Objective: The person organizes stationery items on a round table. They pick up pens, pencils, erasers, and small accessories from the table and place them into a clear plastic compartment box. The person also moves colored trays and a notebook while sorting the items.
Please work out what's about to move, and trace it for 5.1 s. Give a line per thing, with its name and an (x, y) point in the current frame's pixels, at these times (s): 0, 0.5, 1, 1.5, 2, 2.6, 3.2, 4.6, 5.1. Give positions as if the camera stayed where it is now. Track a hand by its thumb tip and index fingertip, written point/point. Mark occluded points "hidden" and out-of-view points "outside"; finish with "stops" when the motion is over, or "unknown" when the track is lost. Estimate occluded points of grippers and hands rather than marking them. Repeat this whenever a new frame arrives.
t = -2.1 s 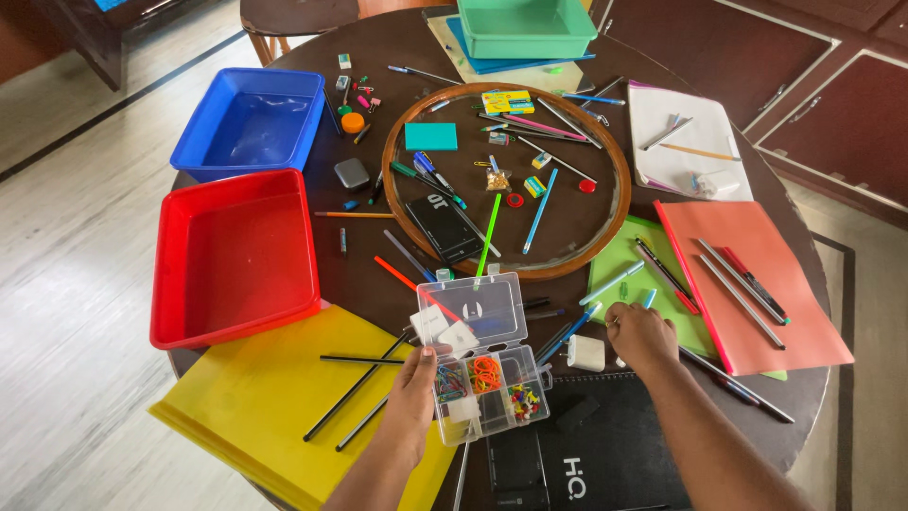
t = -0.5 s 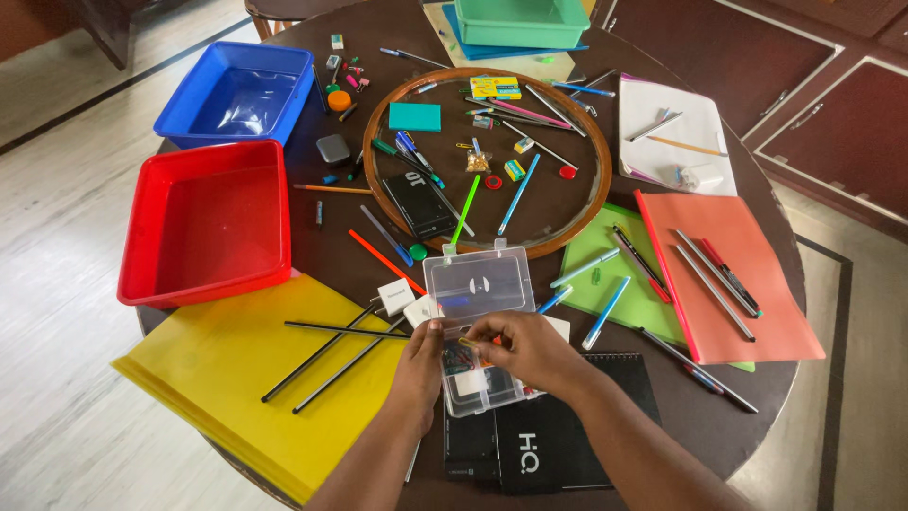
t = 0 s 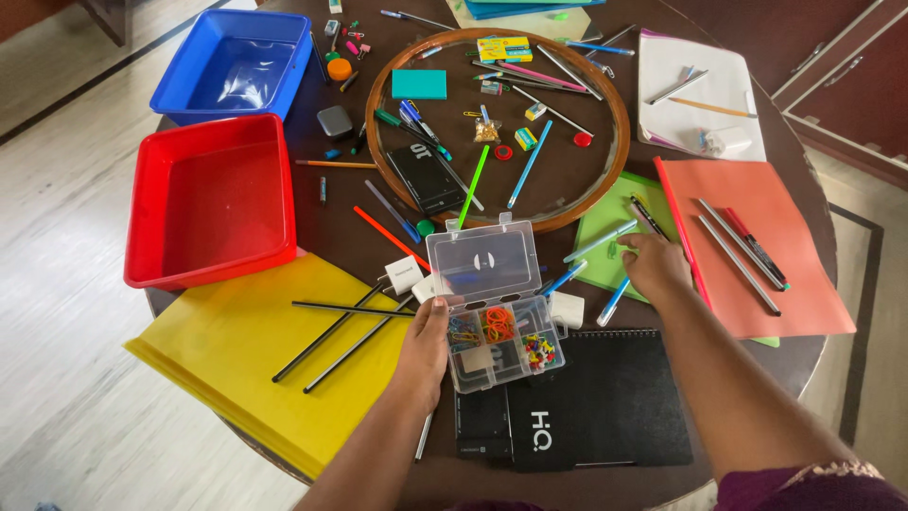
clear plastic compartment box: (494, 308) (476, 304) (470, 291) (473, 300) (450, 309) (453, 312) (508, 272) (480, 306) (340, 347)
left hand: (438, 301)/(461, 302) (419, 300)/(442, 300) (413, 290)/(435, 289) (419, 296)/(442, 295) (385, 296)/(404, 294) (392, 290)/(406, 295) (450, 258)/(454, 262) (416, 312)/(433, 305) (255, 366)/(284, 348)
right hand: (619, 252)/(619, 240) (613, 254)/(618, 251) (560, 271)/(557, 265) (464, 331)/(459, 317) (517, 291)/(515, 282) (503, 321)/(493, 316) (640, 233)/(640, 227) (535, 267)/(533, 252) (401, 327)/(393, 326)

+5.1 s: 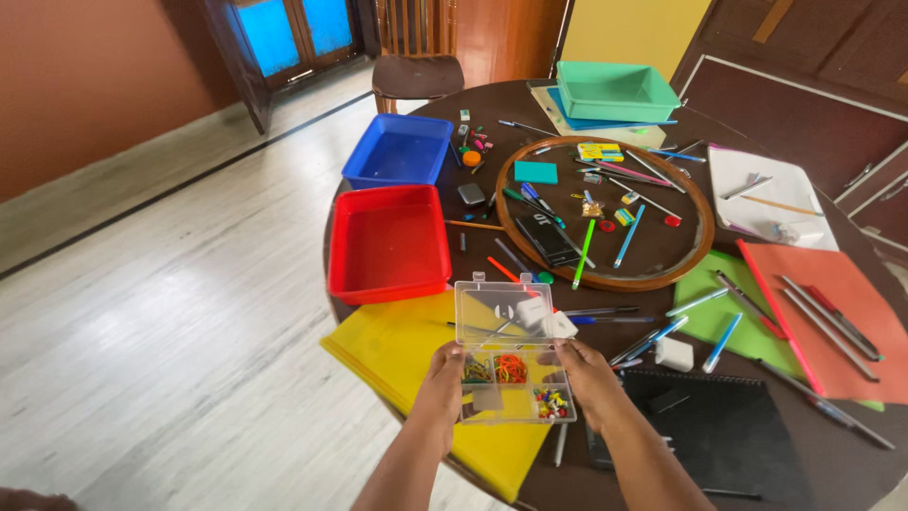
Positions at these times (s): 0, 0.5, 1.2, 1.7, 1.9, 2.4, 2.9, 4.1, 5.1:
clear plastic compartment box: (511, 352) (430, 332) (377, 201) (391, 158) (394, 136) (417, 99) (454, 94) (548, 93) (555, 92)
left hand: (455, 351)/(467, 345) (372, 335)/(374, 322) (334, 194)/(342, 186) (356, 142)/(368, 142) (362, 117)/(375, 125) (398, 81)/(406, 91) (443, 76)/(450, 82) (556, 82)/(558, 91) (566, 84)/(567, 92)
right hand: (560, 344)/(545, 346) (477, 325)/(469, 326) (415, 208)/(415, 214) (418, 166)/(421, 174) (418, 144)/(422, 151) (434, 107)/(436, 114) (461, 112)/(463, 117) (507, 138)/(509, 143) (539, 96)/(545, 102)

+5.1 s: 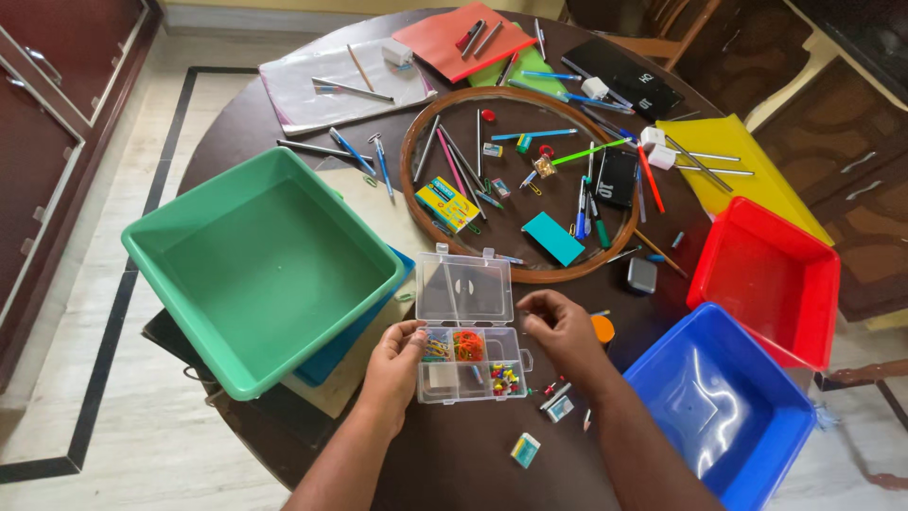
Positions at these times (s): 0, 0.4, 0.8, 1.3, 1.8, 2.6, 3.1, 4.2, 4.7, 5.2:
clear plastic compartment box: (467, 328) (452, 301) (374, 251) (395, 253) (374, 258) (390, 258) (326, 239) (377, 265) (308, 247) (226, 225)
left hand: (422, 331)/(429, 324) (403, 305)/(410, 298) (327, 265)/(338, 260) (348, 265)/(357, 261) (325, 273)/(337, 268) (342, 272)/(351, 266) (279, 264)/(283, 253) (330, 282)/(342, 273) (258, 271)/(271, 262) (171, 245)/(185, 238)
right hand: (525, 323)/(520, 311) (498, 281)/(493, 277) (488, 237)/(492, 229) (422, 248)/(419, 241) (464, 244)/(462, 231) (409, 254)/(404, 242) (449, 294)/(448, 282) (425, 263)/(419, 250) (445, 264)/(445, 256) (370, 206)/(367, 199)

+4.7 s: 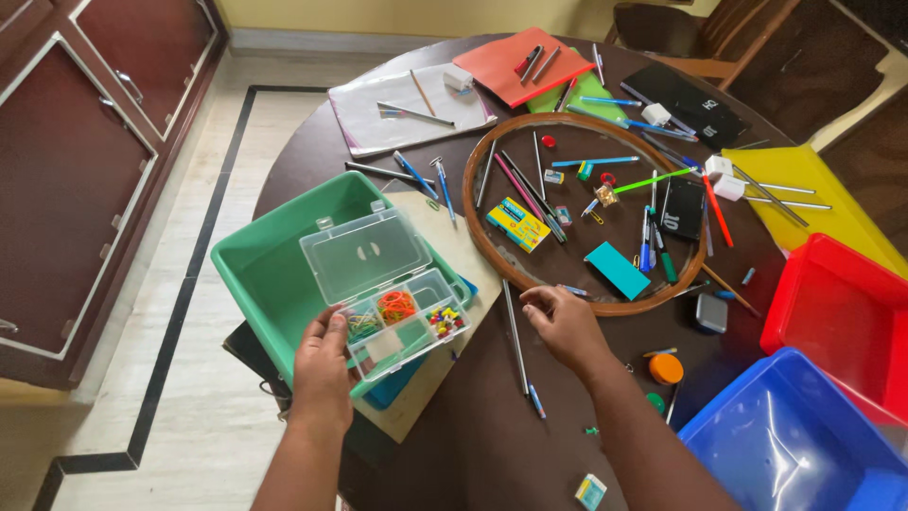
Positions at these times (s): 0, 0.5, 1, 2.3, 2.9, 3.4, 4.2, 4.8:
clear plastic compartment box: (386, 294) (298, 266) (307, 255) (309, 250) (309, 246) (313, 249) (291, 239) (365, 257)
green plastic tray: (338, 281) (338, 281) (338, 281) (338, 281) (338, 281) (338, 281) (336, 335) (320, 327)
light green pen cap: hidden hidden hidden hidden hidden (343, 252) (335, 242) (406, 268)
left hand: (336, 320)/(348, 310) (246, 288)/(258, 279) (250, 272)/(265, 265) (258, 261)/(275, 256) (258, 258)/(275, 254) (261, 260)/(279, 255) (238, 255)/(255, 250) (313, 272)/(327, 265)
right hand: (525, 313)/(524, 303) (439, 244)/(436, 237) (429, 231)/(434, 227) (400, 225)/(398, 217) (408, 240)/(417, 232) (366, 224)/(372, 217) (411, 302)/(415, 278) (631, 364)/(637, 356)

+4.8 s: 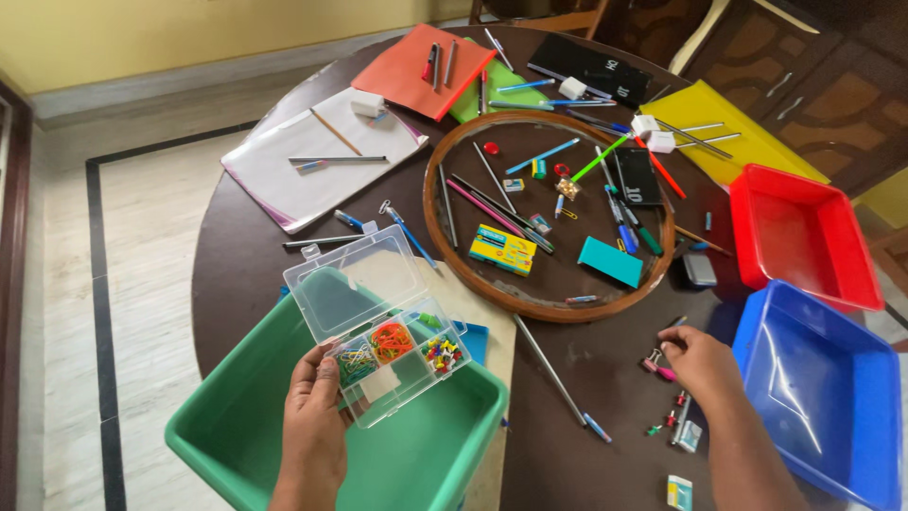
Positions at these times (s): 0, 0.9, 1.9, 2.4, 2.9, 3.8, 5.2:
clear plastic compartment box: (379, 324) (596, 380) (596, 381) (618, 355) (616, 356) (614, 384) (576, 458)
light green pen cap: (428, 322) (630, 385) (642, 385) (663, 357) (660, 355) (659, 386) (619, 465)
pink pen cap: (665, 373) (634, 385) (633, 375) (654, 347) (651, 345) (649, 377) (608, 444)
blue pen cap: (699, 246) (699, 246) (699, 246) (699, 246) (729, 254) (676, 390) (612, 456)
left hand: (328, 361)/(338, 345) (548, 401)/(550, 385) (554, 405)/(553, 391) (574, 382)/(573, 368) (575, 385)/(572, 370) (569, 414)/(567, 397) (543, 505)/(527, 480)
right hand: (661, 346)/(661, 336) (694, 381)/(690, 359) (718, 361)/(711, 343) (745, 263)/(734, 252) (735, 259)/(734, 246) (692, 391)/(689, 372) (632, 423)/(632, 411)

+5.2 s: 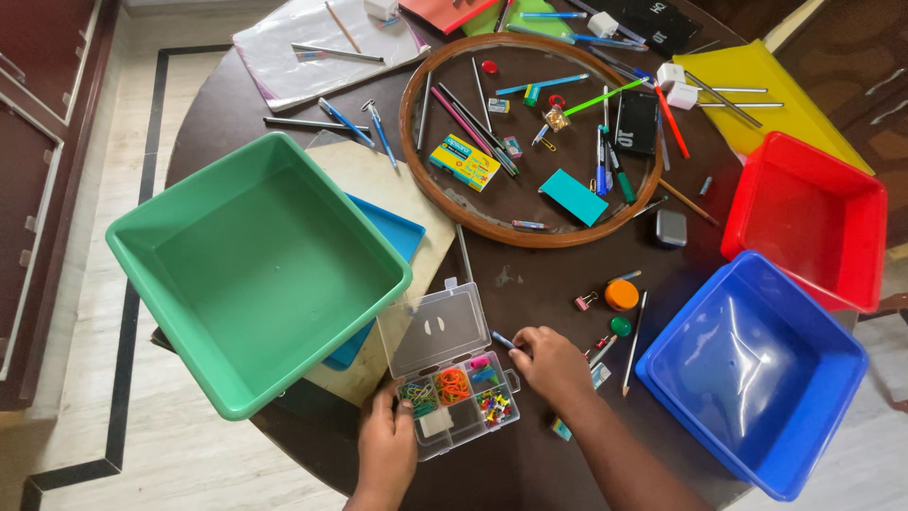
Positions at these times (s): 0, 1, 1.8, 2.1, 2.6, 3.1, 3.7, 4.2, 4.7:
clear plastic compartment box: (448, 369) (472, 338) stops
light green pen cap: (485, 383) (508, 350) stops
pink pen cap: (480, 362) (500, 332) stops
blue pen cap: (482, 375) (504, 343) stops
red push pin: (582, 359) (582, 359) (582, 359) (577, 349) (518, 362) hidden hidden hidden hidden
red push pin: (602, 342) (602, 342) (602, 342) (602, 342) (602, 342) (592, 333) (582, 325) (526, 356) hidden
left hand: (405, 404)/(400, 381) (428, 376)/(425, 357) (431, 378)/(430, 356) (431, 378)/(430, 357) (433, 376)/(431, 355) (430, 376)/(428, 355) stops
right hand: (514, 351)/(520, 342) (562, 355)/(563, 348) (597, 324)/(595, 313) (576, 360)/(576, 349) (525, 375)/(522, 356) (590, 329)/(594, 319) (584, 339)/(581, 325) (535, 360)/(530, 350) (547, 366)/(542, 351)

